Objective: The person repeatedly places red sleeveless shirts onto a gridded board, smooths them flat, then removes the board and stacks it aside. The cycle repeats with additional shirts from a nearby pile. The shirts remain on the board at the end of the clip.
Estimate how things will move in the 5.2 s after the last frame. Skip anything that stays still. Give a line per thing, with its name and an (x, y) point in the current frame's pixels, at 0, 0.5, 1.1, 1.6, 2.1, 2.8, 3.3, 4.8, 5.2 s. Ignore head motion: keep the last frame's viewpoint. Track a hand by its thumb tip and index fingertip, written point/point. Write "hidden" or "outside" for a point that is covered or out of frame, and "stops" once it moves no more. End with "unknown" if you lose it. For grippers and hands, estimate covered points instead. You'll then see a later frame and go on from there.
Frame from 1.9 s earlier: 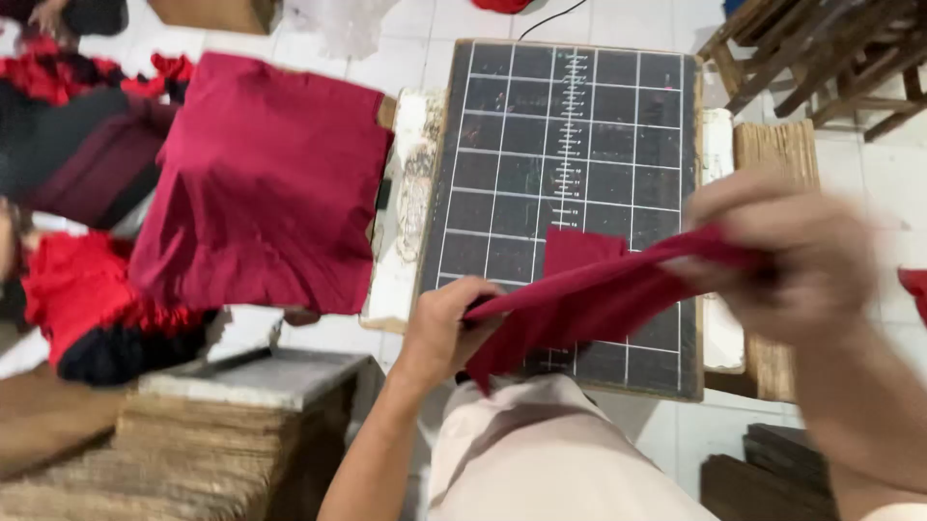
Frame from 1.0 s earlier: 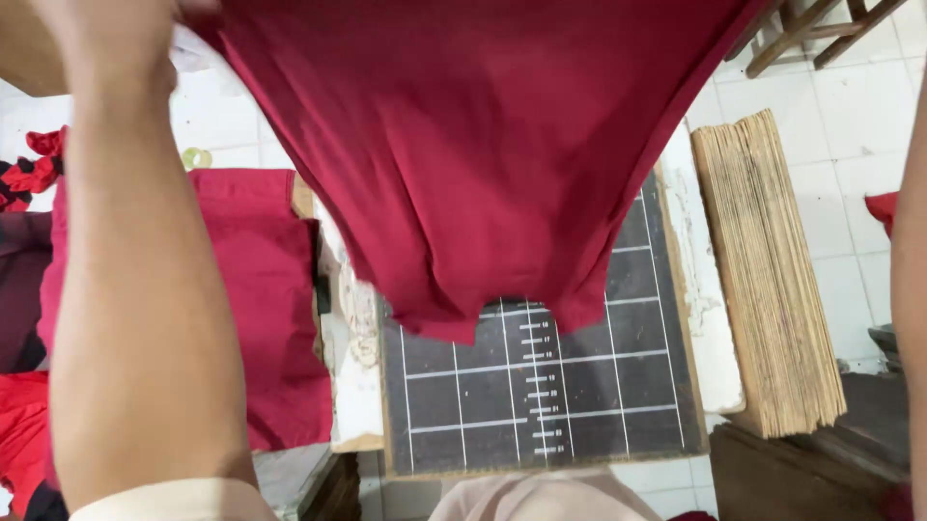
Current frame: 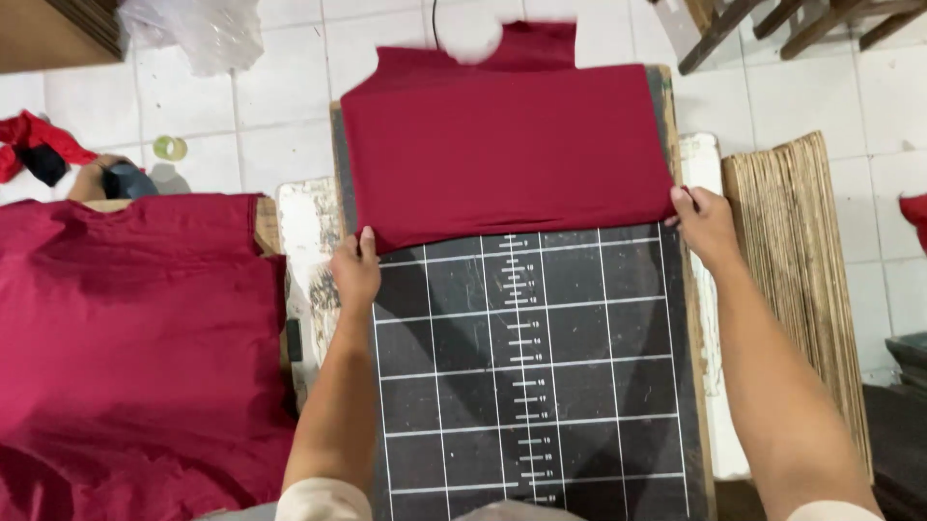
red sleeveless shirt: (504, 137) (515, 205) (516, 241) (522, 252) (525, 264) (524, 285) (523, 291) (540, 304) (540, 294)
left hand: (368, 228)/(372, 248) (376, 358)/(376, 378) (377, 404)/(375, 427) (385, 420)/(380, 446) (387, 438)/(379, 466) (384, 467)/(370, 500) (388, 469)/(377, 497) (418, 443)/(398, 422) (428, 333)/(416, 313)
right hand: (673, 189)/(671, 207) (688, 341)/(684, 363) (692, 390)/(684, 403) (694, 406)/(696, 423) (696, 424)/(691, 436) (692, 462)/(690, 451) (690, 463)/(683, 471) (492, 451)/(479, 412) (419, 221)/(415, 209)

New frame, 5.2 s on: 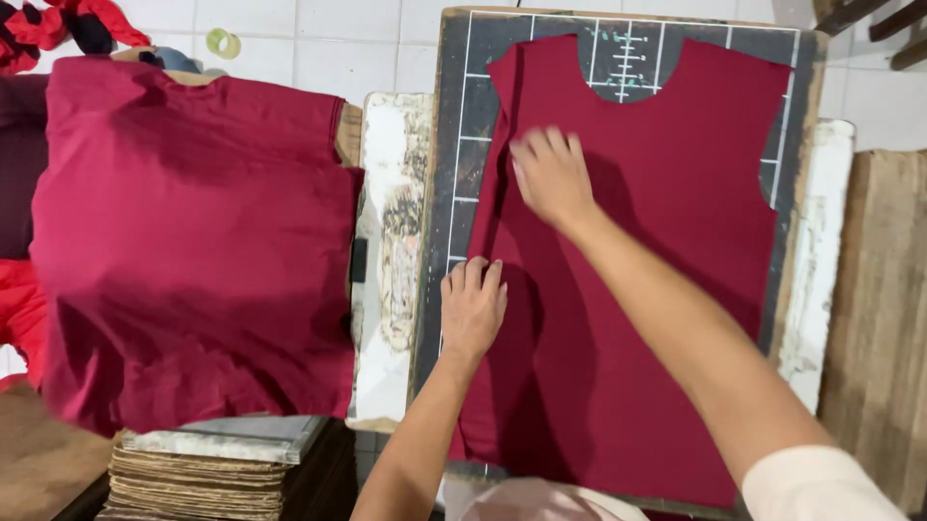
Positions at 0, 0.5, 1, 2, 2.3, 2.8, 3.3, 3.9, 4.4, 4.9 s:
red sleeveless shirt: (623, 268) (623, 242) (616, 239) (609, 240) (615, 245) (601, 293) stops
left hand: (503, 286)/(496, 264) (471, 213)/(466, 219) (458, 195)/(453, 203) (453, 212)/(442, 200) (440, 333)/(428, 318) (410, 451)/(402, 441) (529, 481)/(521, 436) (551, 496)/(504, 468) outside/(514, 503) outside/(533, 475)
right hand: (517, 165)/(515, 153) (502, 65)/(504, 68) (485, 185)/(478, 143) (464, 236)/(446, 199) (449, 338)/(432, 304) (470, 500)/(462, 476) (626, 506)/(623, 478) outside/(924, 456) outside outside

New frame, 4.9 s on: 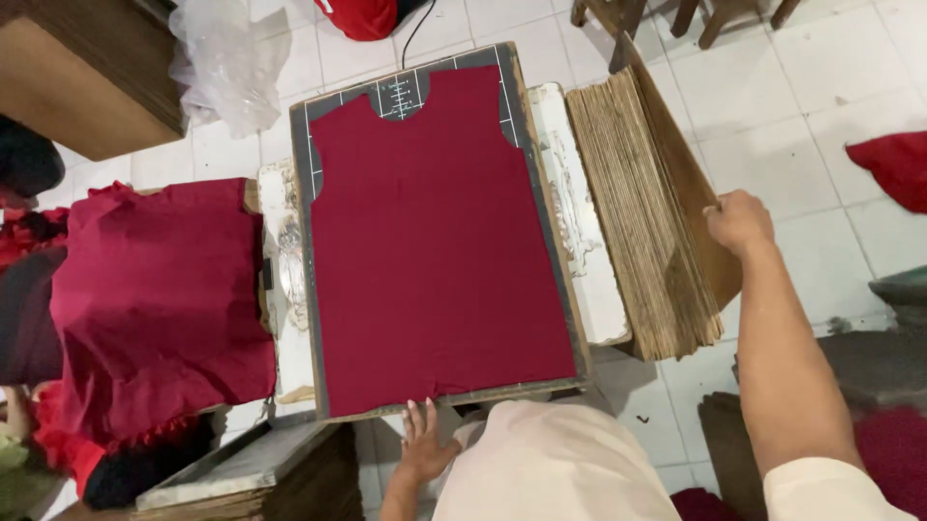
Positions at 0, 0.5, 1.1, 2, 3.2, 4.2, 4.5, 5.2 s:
black gridded board: (681, 181) (635, 267) (569, 281) (436, 234) (421, 231) (432, 232) stops
left hand: (460, 442)/(428, 400) (435, 304)/(434, 270) (379, 355)/(390, 338) (310, 375)/(311, 371) (355, 426)/(311, 379) (349, 392)/(322, 389) (274, 399)/(261, 380) (259, 380)/(264, 378)
right hand: (708, 211)/(715, 216) (592, 452)/(595, 423) (685, 456)/(685, 473) (583, 307)/(587, 331) (518, 405)/(574, 356) (568, 355)/(588, 368) (517, 350)/(543, 326) (423, 369)/(444, 330)

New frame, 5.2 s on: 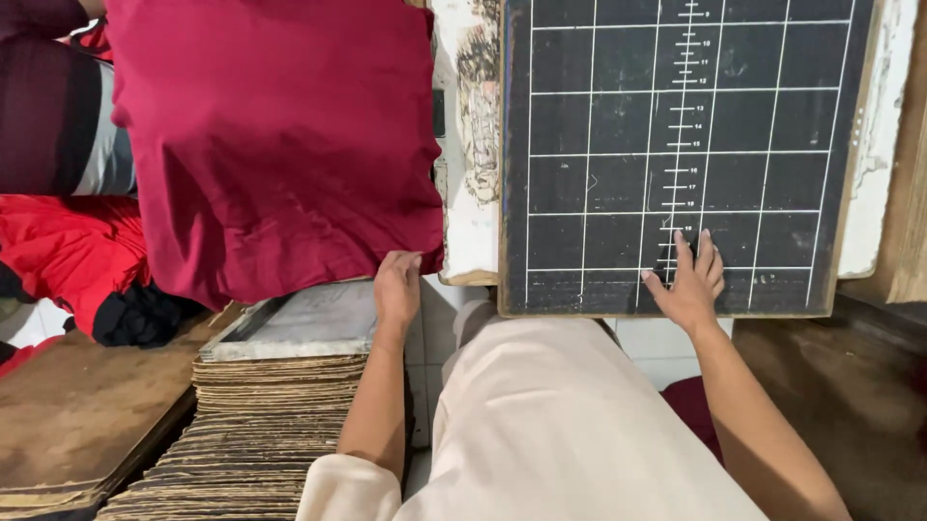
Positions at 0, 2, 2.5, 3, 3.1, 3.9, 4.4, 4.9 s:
red sleeveless shirt: (278, 137) outside outside outside outside outside (684, 22) (683, 42)
left hand: (419, 257)/(422, 255) (632, 189)/(645, 175) outside outside outside (505, 116)/(488, 130) (504, 197)/(489, 202) (499, 217)/(489, 225)

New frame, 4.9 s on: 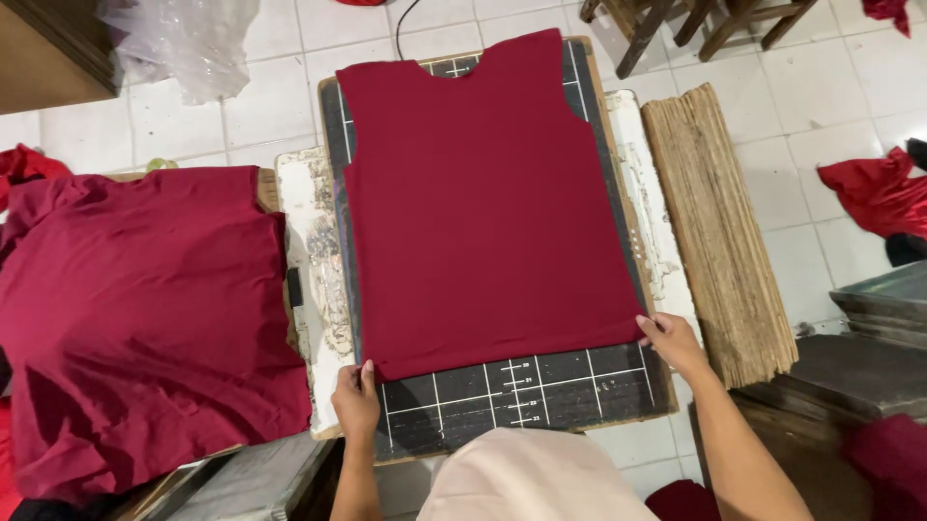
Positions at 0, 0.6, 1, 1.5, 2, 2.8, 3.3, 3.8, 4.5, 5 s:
red sleeveless shirt: (478, 210) (487, 229) (489, 238) (490, 244) (484, 241) (483, 232) (483, 232) (476, 217) (488, 254) (488, 254)
left hand: (367, 365)/(363, 372) (374, 391)/(369, 397) (377, 402)/(372, 412) (378, 406)/(373, 419) (403, 419)/(393, 430) (465, 377)/(450, 346) (371, 328)/(358, 326) (359, 286)/(354, 289) (365, 436)/(355, 435) (451, 420)/(417, 385)
right hand: (639, 318)/(647, 337) (644, 341)/(650, 360) (646, 354)/(650, 367) (645, 360)/(653, 379) (633, 404)/(641, 408) (548, 365)/(543, 328) (580, 190)/(604, 176) (370, 250)/(354, 224) (417, 505)/(429, 484) (630, 439)/(615, 398)

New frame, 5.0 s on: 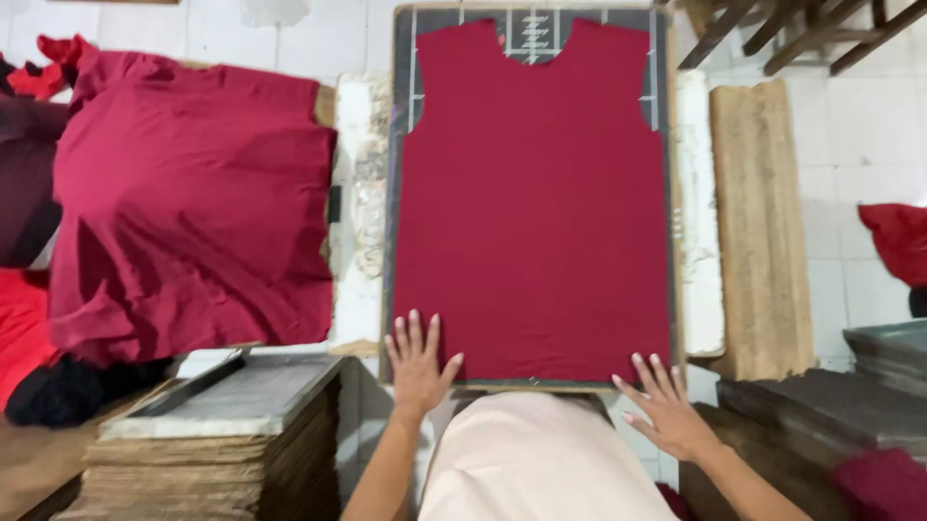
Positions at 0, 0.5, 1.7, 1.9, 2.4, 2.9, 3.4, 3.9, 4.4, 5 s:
black gridded board: hidden hidden (823, 266) (757, 305) (691, 316) (551, 210) (524, 219) (518, 209) (519, 200) (526, 235)
left hand: (460, 358)/(435, 319) (603, 377)/(579, 334) (564, 303)/(554, 271) (537, 228)/(545, 230) (485, 351)/(484, 318) (382, 377)/(377, 366) (379, 374)/(374, 366) (377, 373)/(365, 362) (403, 409)/(364, 364) (401, 401)/(371, 378)
right hand: (630, 409)/(623, 367) (809, 296)/(797, 313) (756, 390)/(768, 359) (662, 465)/(682, 440) (759, 492)/(754, 520) (710, 351)/(704, 371) (679, 329)/(679, 339) (650, 342)/(668, 333) (630, 424)/(661, 359) (631, 407)/(654, 354)

